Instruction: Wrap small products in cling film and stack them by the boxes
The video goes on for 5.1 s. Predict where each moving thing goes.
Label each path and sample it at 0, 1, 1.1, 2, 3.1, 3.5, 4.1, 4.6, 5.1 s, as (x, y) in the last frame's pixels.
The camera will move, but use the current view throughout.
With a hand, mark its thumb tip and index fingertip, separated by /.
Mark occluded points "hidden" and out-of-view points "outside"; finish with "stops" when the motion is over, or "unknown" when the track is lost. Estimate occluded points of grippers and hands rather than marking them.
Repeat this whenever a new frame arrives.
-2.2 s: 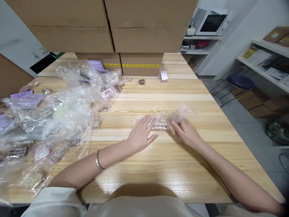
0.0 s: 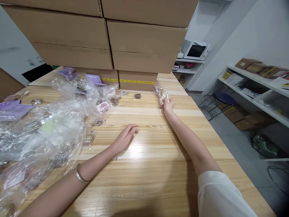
gold product in cling film: (163, 96) (164, 90) (164, 90) (163, 92) hidden hidden hidden hidden hidden
pink and white carded product: (103, 107) (103, 107) (103, 107) (128, 130) (150, 132) (154, 132) (159, 134) (148, 139) (143, 138)
small cling film sheet: hidden hidden hidden (118, 129) (145, 151) (143, 147) (148, 149) (149, 152) (146, 151)
left hand: (135, 128)/(138, 128) (138, 132)/(140, 130) (137, 131)/(139, 130) (143, 145)/(146, 136) (136, 132)/(133, 128) (130, 126)/(128, 128) (139, 139)/(136, 144) (126, 138)/(126, 142) (118, 139)/(121, 137)

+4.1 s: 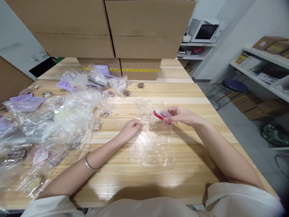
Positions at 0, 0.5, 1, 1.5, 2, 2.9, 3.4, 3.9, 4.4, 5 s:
pink and white carded product: (162, 116) (152, 124) (146, 123) (143, 125) (142, 125) (141, 126) (147, 128) (145, 128) (140, 131) (145, 128)
small cling film sheet: (152, 134) (153, 136) (150, 135) (150, 136) (156, 133) (148, 131) (153, 135) (153, 135) (145, 134) (146, 136)
left hand: (143, 125)/(140, 130) (131, 124)/(131, 128) (123, 125)/(126, 124) (133, 125)/(135, 129) (152, 132)/(154, 124) (138, 121)/(137, 118) (150, 130)/(150, 126) (153, 144)/(155, 145) (147, 156)/(147, 160) (135, 137)/(145, 126)
right hand: (162, 122)/(165, 121) (152, 130)/(148, 120) (146, 129)/(145, 123) (158, 122)/(162, 118) (168, 130)/(175, 134) (143, 130)/(148, 133) (161, 124)/(164, 130) (155, 124)/(157, 129) (140, 135)/(142, 136) (156, 142)/(145, 137)

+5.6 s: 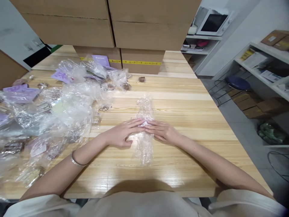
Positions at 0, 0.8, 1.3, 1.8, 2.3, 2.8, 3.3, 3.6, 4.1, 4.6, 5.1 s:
pink and white carded product: (145, 124) (149, 121) (148, 121) (149, 119) (148, 117) (149, 116) (148, 116) (161, 98) (162, 70) stops
small cling film sheet: (145, 130) (148, 112) (147, 111) (148, 114) (148, 115) (149, 116) (148, 116) (161, 98) (162, 70) stops
large cling film sheet: hidden hidden hidden hidden hidden hidden hidden (119, 77) (119, 77) (119, 77) (114, 69)
left hand: (132, 142)/(147, 129) (144, 117)/(143, 112) (145, 126)/(149, 118) (147, 122)/(145, 115) (145, 128)/(147, 115) (146, 113)/(142, 115) (144, 122)/(146, 111) (139, 116)/(139, 103) (136, 114)/(136, 107) (124, 100)/(124, 93) (114, 80)/(111, 63)
right hand: (153, 135)/(144, 131) (150, 117)/(157, 115) (150, 128)/(145, 118) (150, 121)/(151, 119) (148, 128)/(147, 116) (150, 112)/(152, 115) (149, 124)/(146, 112) (163, 103)/(163, 95) (156, 76)/(165, 70) (149, 107)/(150, 97) (149, 108)/(146, 100)

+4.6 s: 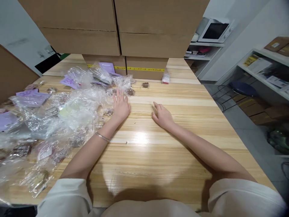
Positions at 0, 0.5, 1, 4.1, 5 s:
large cling film sheet: (123, 84) (120, 76) (150, 103) (176, 118) (173, 129)
left hand: (128, 105)/(128, 99) (119, 86)/(117, 71) (155, 130)/(164, 140) (166, 150)/(168, 130) (135, 106)/(132, 101)
right hand: (153, 112)/(154, 102) (153, 113)/(150, 106) (166, 98)/(153, 108) (197, 91)/(210, 80) (150, 117)/(151, 105)

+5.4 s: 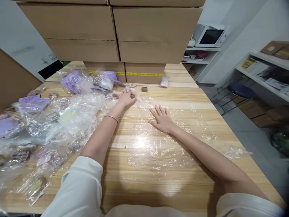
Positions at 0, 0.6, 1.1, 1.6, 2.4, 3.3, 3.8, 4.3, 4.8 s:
large cling film sheet: (172, 134) (172, 134) (164, 126) (158, 125) (158, 124) (158, 124) (157, 119) (156, 114) (157, 113)
small brown packet: (133, 96) (134, 112) (138, 113) (143, 115) (157, 125) (162, 119) stops
small packet with white label: (128, 90) hidden hidden hidden (149, 123) (154, 121) stops
left hand: (135, 99)/(131, 92) (133, 115)/(134, 108) (127, 116)/(127, 112) (144, 120)/(149, 115) (153, 128)/(154, 117) (160, 139)/(155, 125) (140, 130)/(138, 133) (145, 114)/(141, 101) (129, 108)/(129, 108)
right hand: (148, 121)/(150, 109) (146, 113)/(147, 104) (144, 109)/(143, 103) (138, 101)/(138, 95) (156, 130)/(155, 122) (164, 141)/(166, 135) (185, 131)/(179, 130) (177, 110)/(175, 108) (190, 107)/(187, 106)

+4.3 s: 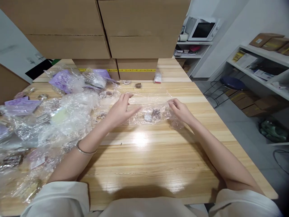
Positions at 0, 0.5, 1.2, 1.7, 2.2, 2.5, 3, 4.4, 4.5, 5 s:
large cling film sheet: (149, 110) (151, 109) (148, 108) (149, 108) (150, 110) (152, 110) (150, 111) (169, 110) (168, 112) (166, 108)
small brown packet: (156, 114) (156, 114) (155, 114) (155, 116) (159, 115) (159, 114) (162, 113) hidden hidden hidden
small packet with white label: (148, 116) (148, 116) (148, 116) (146, 116) (150, 114) (150, 114) (153, 112) hidden hidden hidden
left hand: (138, 110)/(134, 98) (123, 106)/(123, 106) (149, 125)/(150, 114) (136, 118)/(141, 117) (130, 111)/(129, 110) (140, 122)/(146, 114) (126, 111)/(128, 116) (160, 121)/(161, 107) (163, 121)/(162, 107) (157, 120)/(162, 112)
right hand: (169, 104)/(168, 103) (182, 101)/(179, 101) (154, 120)/(152, 108) (165, 118)/(158, 114) (170, 113)/(178, 118) (170, 122)/(164, 110) (174, 113)/(172, 119) (154, 125)/(149, 117) (155, 131)/(149, 126) (164, 115)/(173, 117)

